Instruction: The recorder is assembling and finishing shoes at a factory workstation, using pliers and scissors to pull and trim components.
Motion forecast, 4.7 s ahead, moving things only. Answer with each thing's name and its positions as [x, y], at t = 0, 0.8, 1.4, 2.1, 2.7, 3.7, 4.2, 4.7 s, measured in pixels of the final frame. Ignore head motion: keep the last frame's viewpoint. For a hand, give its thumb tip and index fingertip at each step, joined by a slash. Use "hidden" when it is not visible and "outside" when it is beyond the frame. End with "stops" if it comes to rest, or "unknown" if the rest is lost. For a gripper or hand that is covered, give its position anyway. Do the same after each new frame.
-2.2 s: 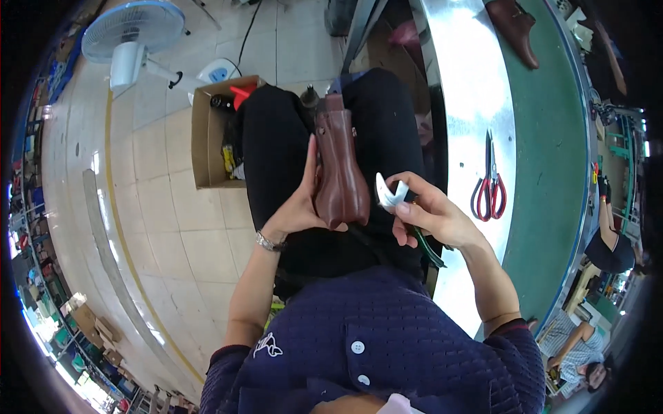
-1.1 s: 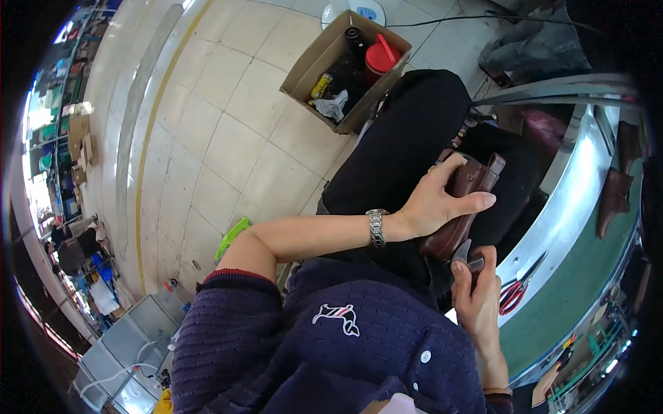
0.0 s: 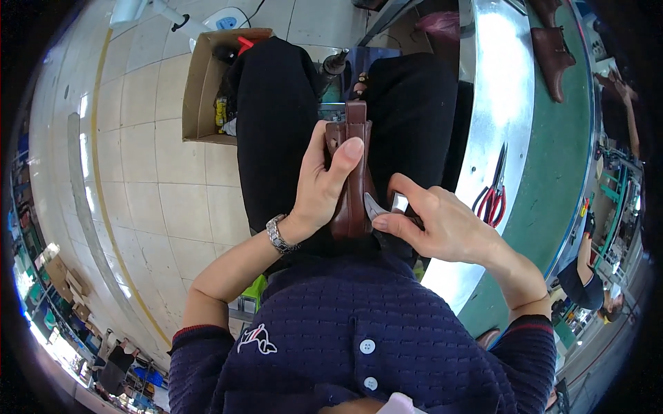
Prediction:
brown leather ankle boot: [352, 178] [352, 160] [355, 158] [358, 161] [359, 160] [371, 175] [349, 174] [380, 184]
green-handled lasting pliers: [396, 214] [405, 208] [401, 211] [405, 219] [406, 209] [495, 165] stops
left hand: [355, 140]/[355, 140] [349, 109]/[363, 118] [354, 108]/[362, 119] [351, 109]/[363, 120] [353, 107]/[366, 119] [368, 132]/[373, 134] [316, 111]/[354, 109] [347, 86]/[380, 134]
right hand: [378, 220]/[392, 199] [383, 186]/[382, 195] [375, 198]/[380, 202] [384, 208]/[385, 210] [379, 185]/[383, 199] [372, 217]/[380, 168] [342, 234]/[375, 172] [369, 255]/[396, 178]

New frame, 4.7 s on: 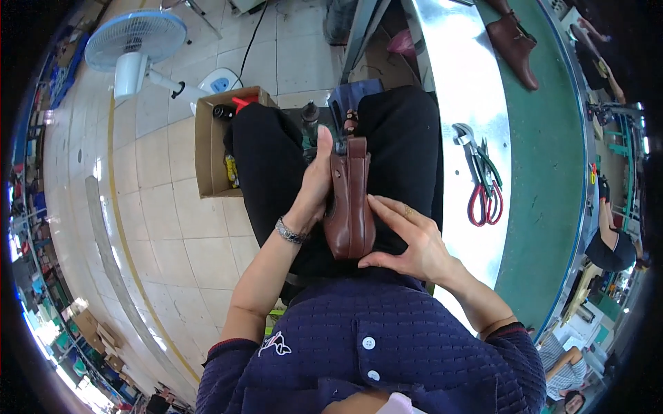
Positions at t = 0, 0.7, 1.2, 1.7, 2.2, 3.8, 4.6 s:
brown leather ankle boot: [349, 203] [627, 128] [592, 118] [573, 225] [557, 218] [572, 227] [572, 227]
left hand: [316, 130]/[357, 162] [402, 22]/[458, 81] [322, 24]/[349, 40] [224, 67]/[236, 69] [243, 74]/[250, 76] [235, 79]/[243, 80] [239, 78]/[246, 78]
right hand: [362, 267]/[372, 196] [434, 186]/[472, 113] [464, 177]/[466, 156] [522, 202]/[520, 218] [509, 212]/[513, 227] unknown

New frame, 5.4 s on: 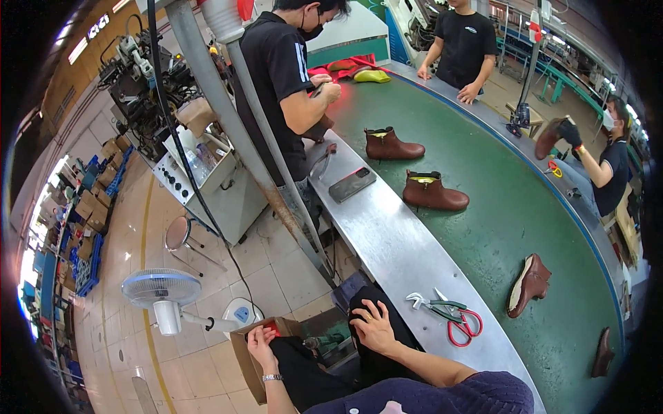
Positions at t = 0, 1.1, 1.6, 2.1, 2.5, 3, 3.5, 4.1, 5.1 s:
left hand: [256, 329]/[261, 327] [256, 328]/[261, 326] [256, 328]/[261, 326] [257, 327]/[262, 326] [257, 327]/[262, 325] [258, 326]/[263, 325] outside unknown
right hand: [357, 328]/[354, 324] [356, 326]/[353, 324] [355, 328]/[353, 324] [357, 327]/[353, 324] [357, 327]/[354, 324] [359, 326]/[355, 324] [363, 322]/[358, 319] [361, 323]/[356, 321] [348, 266]/[345, 258]

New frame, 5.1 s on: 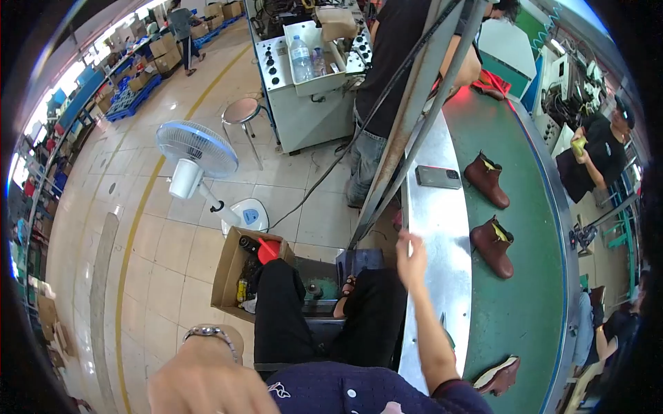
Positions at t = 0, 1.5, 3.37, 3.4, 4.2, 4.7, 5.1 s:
right hand: [402, 243]/[404, 235] [371, 272]/[371, 266] [359, 280]/[359, 272] [357, 280]/[356, 271] [393, 267]/[391, 261] [392, 275]/[392, 270] [480, 250]/[486, 245]

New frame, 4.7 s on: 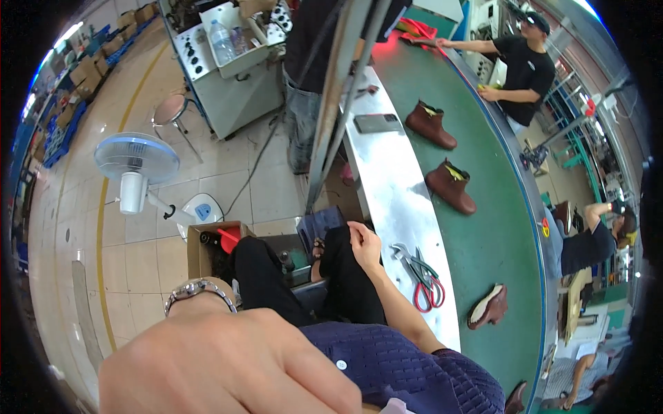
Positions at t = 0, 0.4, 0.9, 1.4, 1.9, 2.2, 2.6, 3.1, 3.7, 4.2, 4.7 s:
brown leather ankle boot: [450, 186] [450, 186] [459, 200] [442, 217] [424, 235] [386, 266] [347, 270] [330, 287] [320, 299] stops
left hand: outside [223, 399]/[266, 362] [264, 282]/[267, 276] outside [402, 385]/[444, 339] [361, 301]/[373, 224] [341, 315]/[334, 243] [322, 332]/[318, 267] [330, 292]/[315, 274] [320, 287]/[310, 273] [309, 278]/[311, 270]
right hand: [354, 228]/[352, 223] [433, 185]/[438, 179] [432, 178]/[435, 180] [455, 206]/[457, 206] [463, 219]/[462, 220] [422, 225]/[414, 224] [374, 247]/[368, 233] [343, 303]/[353, 253] [324, 317]/[326, 276] [318, 319]/[325, 275] [320, 340]/[329, 288]

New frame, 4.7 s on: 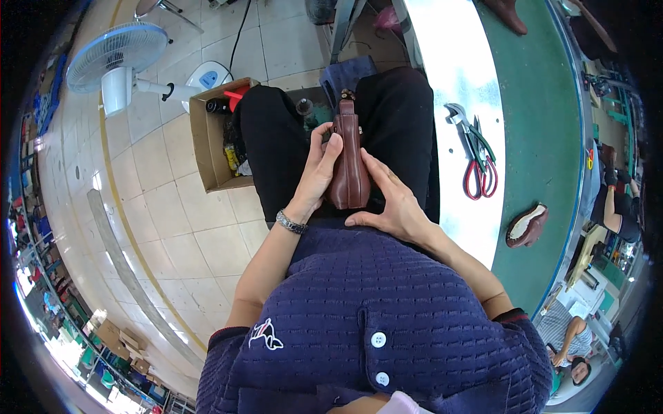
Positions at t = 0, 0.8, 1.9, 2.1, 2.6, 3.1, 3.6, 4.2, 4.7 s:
green-handled lasting pliers: [469, 132] [469, 132] [468, 147] [392, 134] [353, 118] [351, 118] [340, 64] [319, 87] [294, 79]
brown leather ankle boot: [348, 161] [305, 149] [317, 156] [320, 157] [322, 158] [320, 157] stops
left hand: [336, 135]/[338, 124] [297, 168]/[282, 134] [302, 140]/[288, 115] [294, 100]/[285, 77] [297, 92]/[303, 78] [295, 94]/[301, 76] [297, 91]/[296, 77] [292, 93]/[293, 76] [306, 120]/[291, 87]
right hand: [348, 225]/[364, 150] [335, 120]/[339, 87] [459, 137]/[454, 118] [395, 156]/[384, 109] [342, 129]/[341, 94] [353, 136]/[341, 95] [359, 95]/[330, 41] [345, 108]/[307, 66] [320, 97]/[290, 45]

